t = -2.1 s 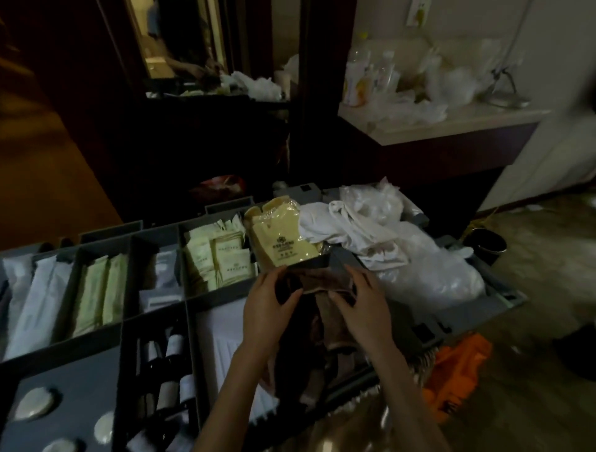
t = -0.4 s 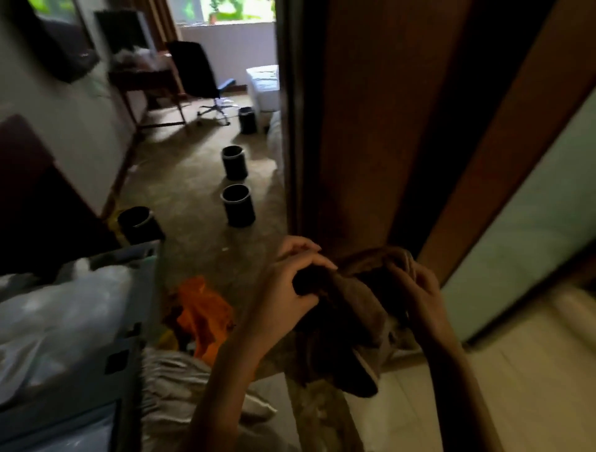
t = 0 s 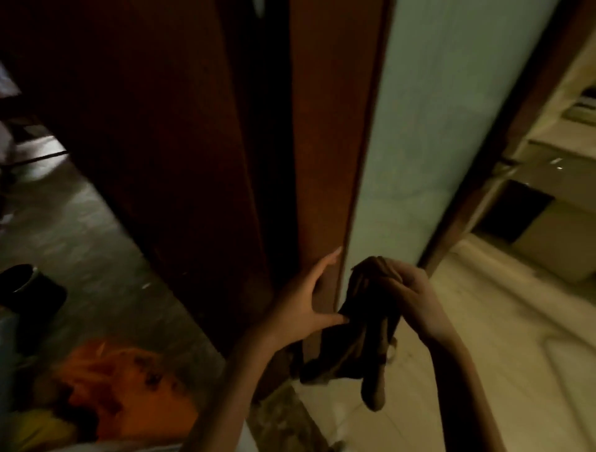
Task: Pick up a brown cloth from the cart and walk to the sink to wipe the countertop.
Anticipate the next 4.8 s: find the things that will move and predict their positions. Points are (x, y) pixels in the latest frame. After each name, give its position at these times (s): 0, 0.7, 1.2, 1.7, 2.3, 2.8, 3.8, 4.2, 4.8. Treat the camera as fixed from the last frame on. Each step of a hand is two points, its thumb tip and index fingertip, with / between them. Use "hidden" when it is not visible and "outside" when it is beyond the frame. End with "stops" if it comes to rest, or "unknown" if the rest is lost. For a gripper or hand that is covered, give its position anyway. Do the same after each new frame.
brown cloth: (361, 331) outside outside outside outside outside outside outside outside
left hand: (348, 317)/(343, 252) (538, 281)/(531, 292) outside outside outside outside outside outside outside
right hand: (373, 274)/(357, 273) outside outside outside outside outside outside outside outside

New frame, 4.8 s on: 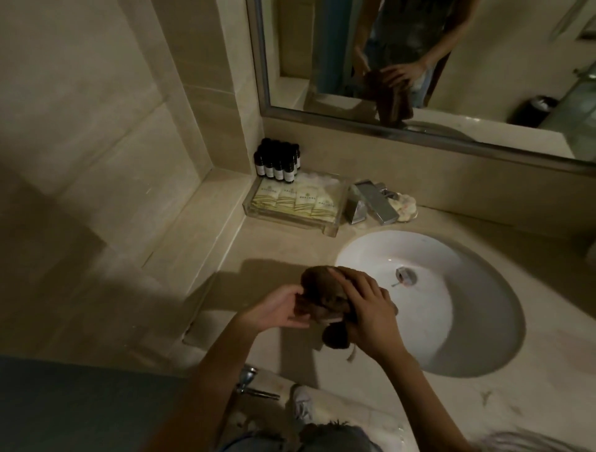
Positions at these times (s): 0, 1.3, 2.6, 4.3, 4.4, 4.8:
brown cloth: (328, 298) (324, 275) (300, 339) hidden (249, 317) (277, 258)
left hand: (304, 293)/(315, 298) (271, 326)/(251, 311) (235, 338)/(232, 325) unknown
right hand: (339, 314)/(334, 269) (301, 270)/(304, 248) (266, 368)/(262, 344) unknown

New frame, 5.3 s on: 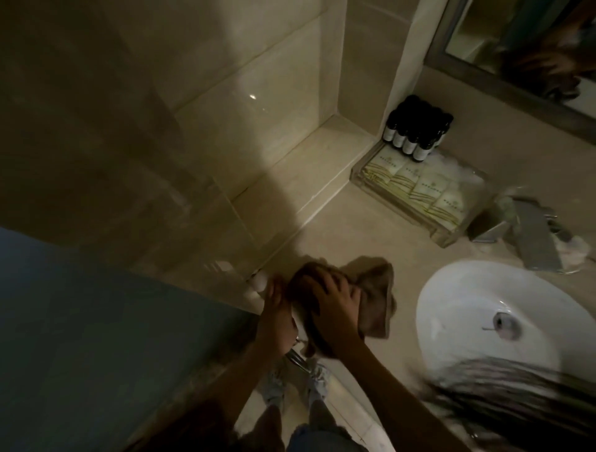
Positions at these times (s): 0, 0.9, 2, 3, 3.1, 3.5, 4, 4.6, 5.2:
brown cloth: (343, 303) (390, 300) (382, 418) outside outside outside outside outside outside
left hand: (301, 308)/(286, 276) (286, 331)/(282, 312) (338, 380)/(355, 343) outside outside outside outside outside outside
right hand: (312, 308)/(308, 287) (375, 282)/(371, 260) (357, 389)/(366, 368) outside outside outside outside outside outside

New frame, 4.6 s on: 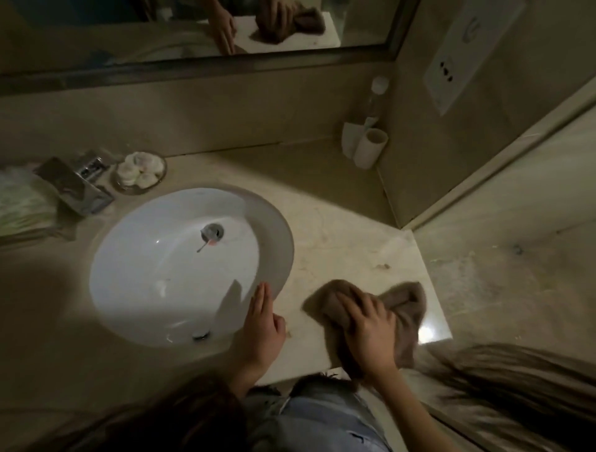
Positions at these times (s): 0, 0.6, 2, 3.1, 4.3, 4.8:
brown cloth: (371, 319) (326, 291) (373, 293) (255, 183) (218, 178) (205, 172)
glass dish of white soaps: (140, 171) (140, 171) (140, 171) (140, 171) (141, 170) (129, 203)
left hand: (276, 315)/(268, 288) (258, 310)/(249, 285) (302, 313)/(291, 288) (231, 219)/(213, 197) (137, 183)/(138, 182) (110, 206)/(119, 218)
right hand: (343, 322)/(339, 296) (287, 298)/(288, 273) (331, 292)/(346, 257) (238, 199)/(222, 171) (199, 192)/(186, 169) (183, 175)/(175, 155)

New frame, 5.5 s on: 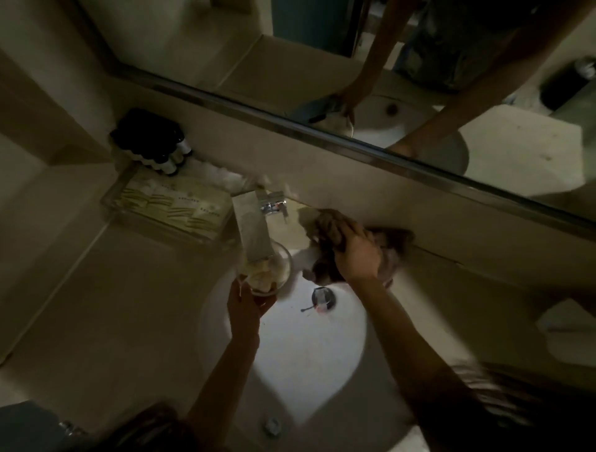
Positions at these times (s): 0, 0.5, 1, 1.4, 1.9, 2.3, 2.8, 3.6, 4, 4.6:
brown cloth: (356, 250) (427, 299) (409, 282) (486, 434) outside outside outside hidden hidden hidden
glass dish of white soaps: (265, 268) (307, 230) (306, 224) (300, 222) (300, 222) (300, 222) (300, 222) hidden hidden hidden
left hand: (248, 281)/(249, 271) (296, 241)/(292, 232) (297, 238)/(294, 233) (398, 356)/(411, 356) (405, 407)/(405, 400) outside/(382, 441) outside outside unknown
right hand: (338, 248)/(337, 221) (416, 270)/(424, 252) (394, 271)/(394, 246) (504, 431)/(508, 403) outside/(552, 429) outside outside unknown

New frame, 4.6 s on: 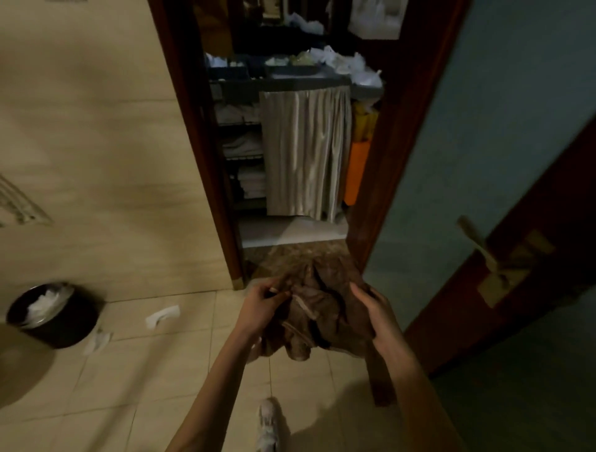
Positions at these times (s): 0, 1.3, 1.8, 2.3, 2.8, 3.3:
brown cloth: (317, 309) (329, 110) (312, 66) (294, 59) (288, 77) (289, 82)
left hand: (288, 290)/(295, 282) (317, 104)/(312, 116) (297, 55)/(299, 56) (282, 50)/(282, 49) (278, 63)/(272, 58) (283, 72)/(282, 73)
right hand: (347, 286)/(344, 278) (346, 100)/(343, 99) (326, 53)/(322, 59) (303, 50)/(301, 54) (297, 68)/(300, 69) (293, 71)/(291, 71)

